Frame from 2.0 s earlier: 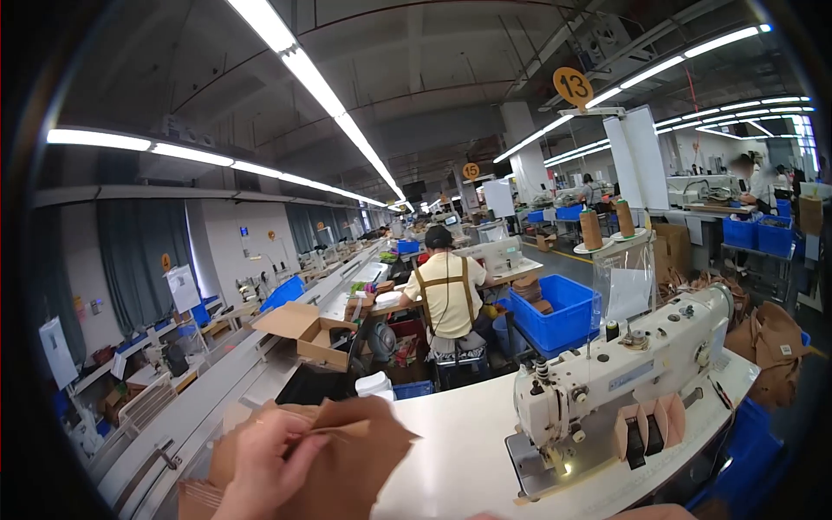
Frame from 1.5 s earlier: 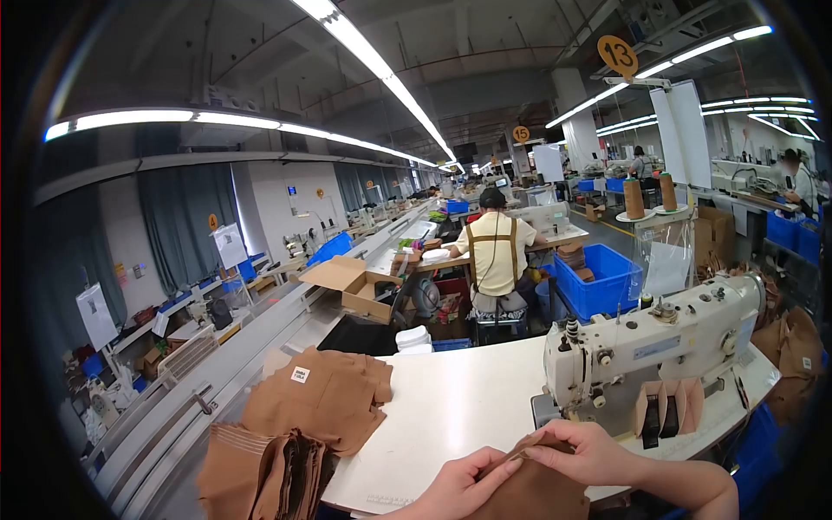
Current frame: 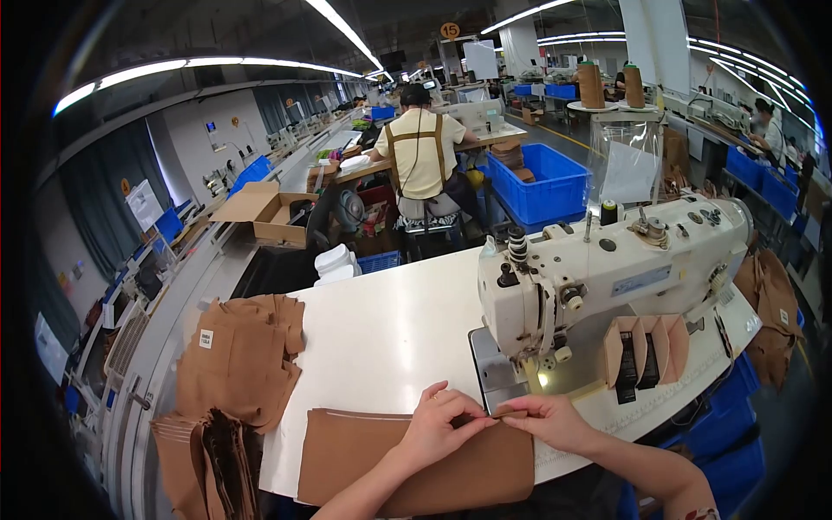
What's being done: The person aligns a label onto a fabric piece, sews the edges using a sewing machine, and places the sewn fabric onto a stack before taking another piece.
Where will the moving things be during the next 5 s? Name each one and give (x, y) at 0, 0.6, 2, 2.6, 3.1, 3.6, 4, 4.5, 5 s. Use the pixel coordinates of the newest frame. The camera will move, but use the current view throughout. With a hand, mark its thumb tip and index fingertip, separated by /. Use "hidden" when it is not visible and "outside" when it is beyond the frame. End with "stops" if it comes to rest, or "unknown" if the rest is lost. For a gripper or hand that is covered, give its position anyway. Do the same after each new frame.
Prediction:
left hand: (487, 423)/(481, 418) (480, 423)/(481, 418) (478, 423)/(472, 423) (490, 411)/(497, 398) (493, 414)/(498, 403) (499, 420)/(510, 389) (495, 413)/(505, 390) (496, 407)/(499, 388) (494, 410)/(500, 384)
right hand: (508, 421)/(496, 408) (508, 421)/(497, 408) (512, 419)/(497, 400) (513, 427)/(501, 395) (511, 422)/(506, 390) stops

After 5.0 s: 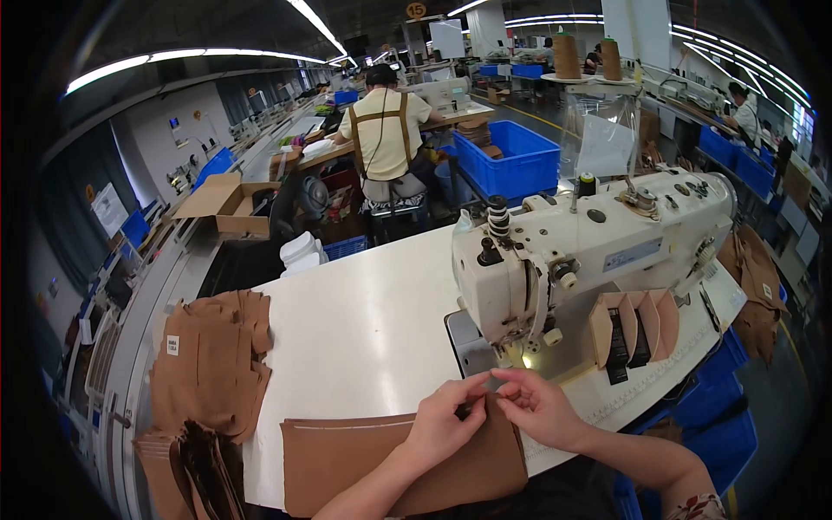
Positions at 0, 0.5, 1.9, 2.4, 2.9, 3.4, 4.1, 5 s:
brown fabric panel: (403, 465) (403, 465) (413, 441) (418, 427) (417, 427) (411, 419) (418, 418) (418, 414)
left hand: (480, 402)/(484, 373) (483, 400)/(483, 380) (493, 375)/(494, 370) (489, 367)/(488, 360) (489, 364)/(478, 355) (490, 352)/(477, 335) (493, 352)/(483, 338) (510, 444)/(518, 405)
right hand: (502, 407)/(495, 373) (501, 408)/(495, 370) (515, 414)/(526, 402) (511, 401)/(511, 378) (508, 400)/(508, 369) (508, 392)/(507, 364) (517, 417)/(514, 387) (535, 426)/(519, 415)

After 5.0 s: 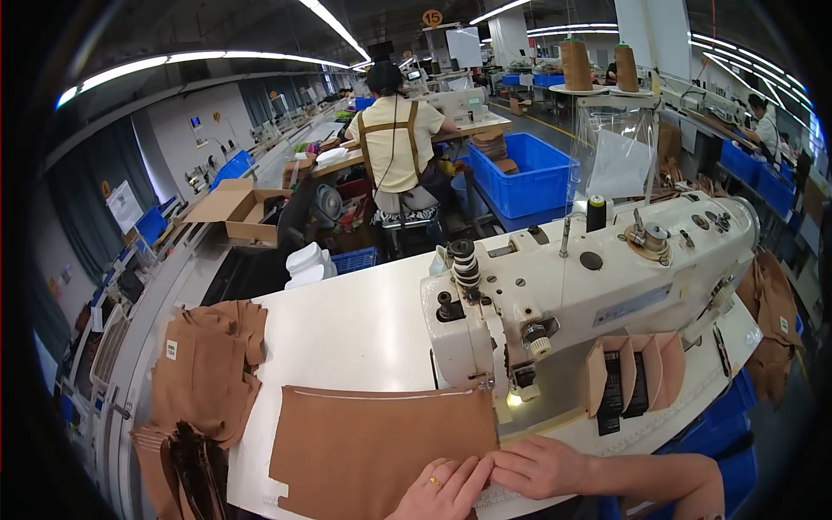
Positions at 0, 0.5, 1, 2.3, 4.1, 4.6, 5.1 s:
black printed label: hidden hidden hidden (612, 408) hidden (587, 478) (566, 451)
left hand: (476, 491)/(486, 457) (480, 499)/(489, 467) (482, 451)/(490, 427) (555, 461)/(572, 434) outside/(584, 502) (577, 487)/(584, 479) (557, 456)/(564, 442)
right hand: (506, 476)/(489, 464) (509, 465)/(494, 455) (516, 458)/(496, 446) (626, 436)/(618, 419) (657, 426)/(655, 414) (605, 478)/(605, 476) (597, 458)/(603, 442)

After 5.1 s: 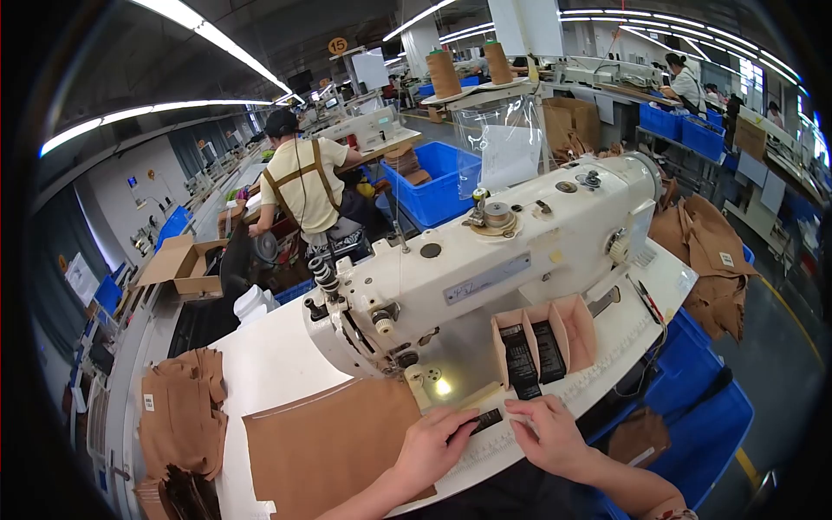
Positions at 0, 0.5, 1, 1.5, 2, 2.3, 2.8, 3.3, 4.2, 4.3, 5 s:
black printed label: (481, 422) (481, 419) (455, 434) (419, 453) (405, 460) (356, 450) (352, 452) (351, 453) (353, 455) (354, 455) (423, 466)
left hand: (474, 428)/(475, 414) (474, 426)/(475, 412) (455, 437)/(450, 414) (423, 452)/(418, 433) (408, 457)/(409, 448) (355, 443)/(357, 439) (347, 445)/(350, 441) (347, 445)/(350, 442) (349, 447)/(351, 444) (349, 448)/(351, 445) (416, 469)/(418, 462)
right hand: (515, 425)/(513, 409) (507, 427)/(507, 407) (493, 433)/(493, 400) (440, 450)/(436, 436) (425, 453)/(422, 448) (446, 453)/(425, 438) (446, 462)/(406, 457) (437, 461)/(407, 455) (420, 456)/(407, 446) (418, 453)/(411, 446) (393, 433)/(378, 423)

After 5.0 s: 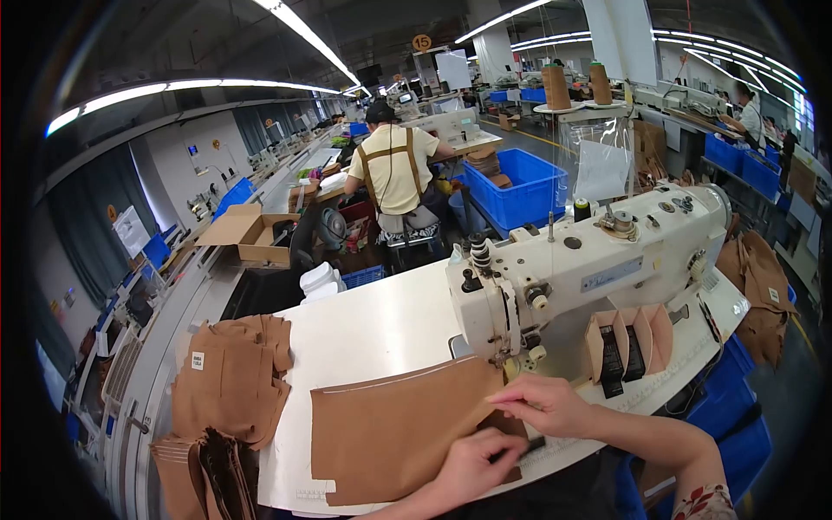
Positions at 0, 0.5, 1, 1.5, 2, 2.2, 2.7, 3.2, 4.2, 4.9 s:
black printed label: (520, 448) (482, 424) (490, 400) stops
left hand: (512, 451)/(516, 444) (480, 418)/(478, 415) (496, 390)/(493, 390) (501, 387)/(494, 385) (493, 390)/(492, 392) (493, 387)/(493, 389) (494, 390)/(491, 391) (491, 391)/(489, 390) (491, 391)/(491, 372) (491, 391)/(494, 366)
right hand: (505, 411)/(493, 401) (540, 453)/(523, 435) (542, 454)/(527, 437) (539, 453)/(527, 435) (535, 417)/(522, 403) (526, 412)/(510, 397) (524, 411)/(508, 397) (524, 410)/(508, 397) (540, 399)/(530, 393) (540, 399)/(528, 395)

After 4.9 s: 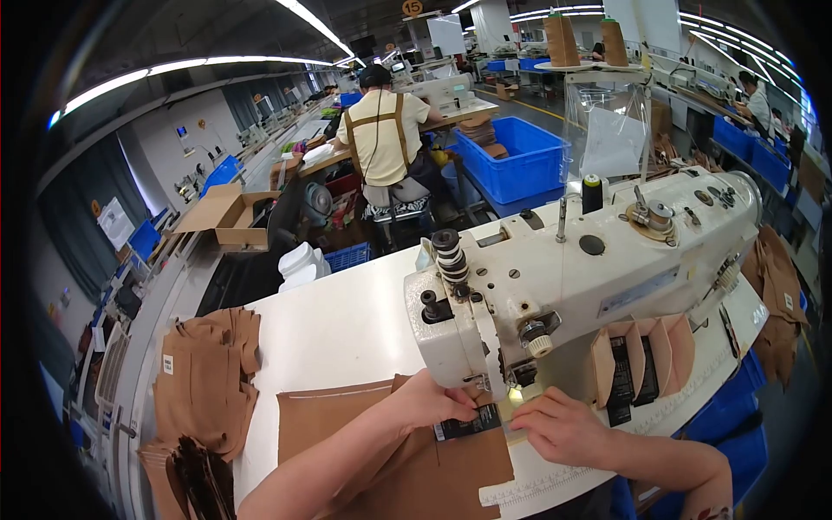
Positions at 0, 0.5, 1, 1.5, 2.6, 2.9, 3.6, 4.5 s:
left hand: (475, 415)/(479, 381) (474, 413)/(476, 397) (455, 404)/(445, 393) (431, 390)/(420, 385) (464, 453)/(484, 420) (468, 454)/(495, 427) (470, 461)/(496, 429) (475, 448)/(492, 414)
right hand: (532, 429)/(518, 426) (523, 440)/(496, 429) (514, 441)/(493, 426) (513, 440)/(494, 428) (524, 433)/(515, 423) (527, 438)/(515, 428) (524, 437)/(509, 431) (518, 422)/(495, 409)

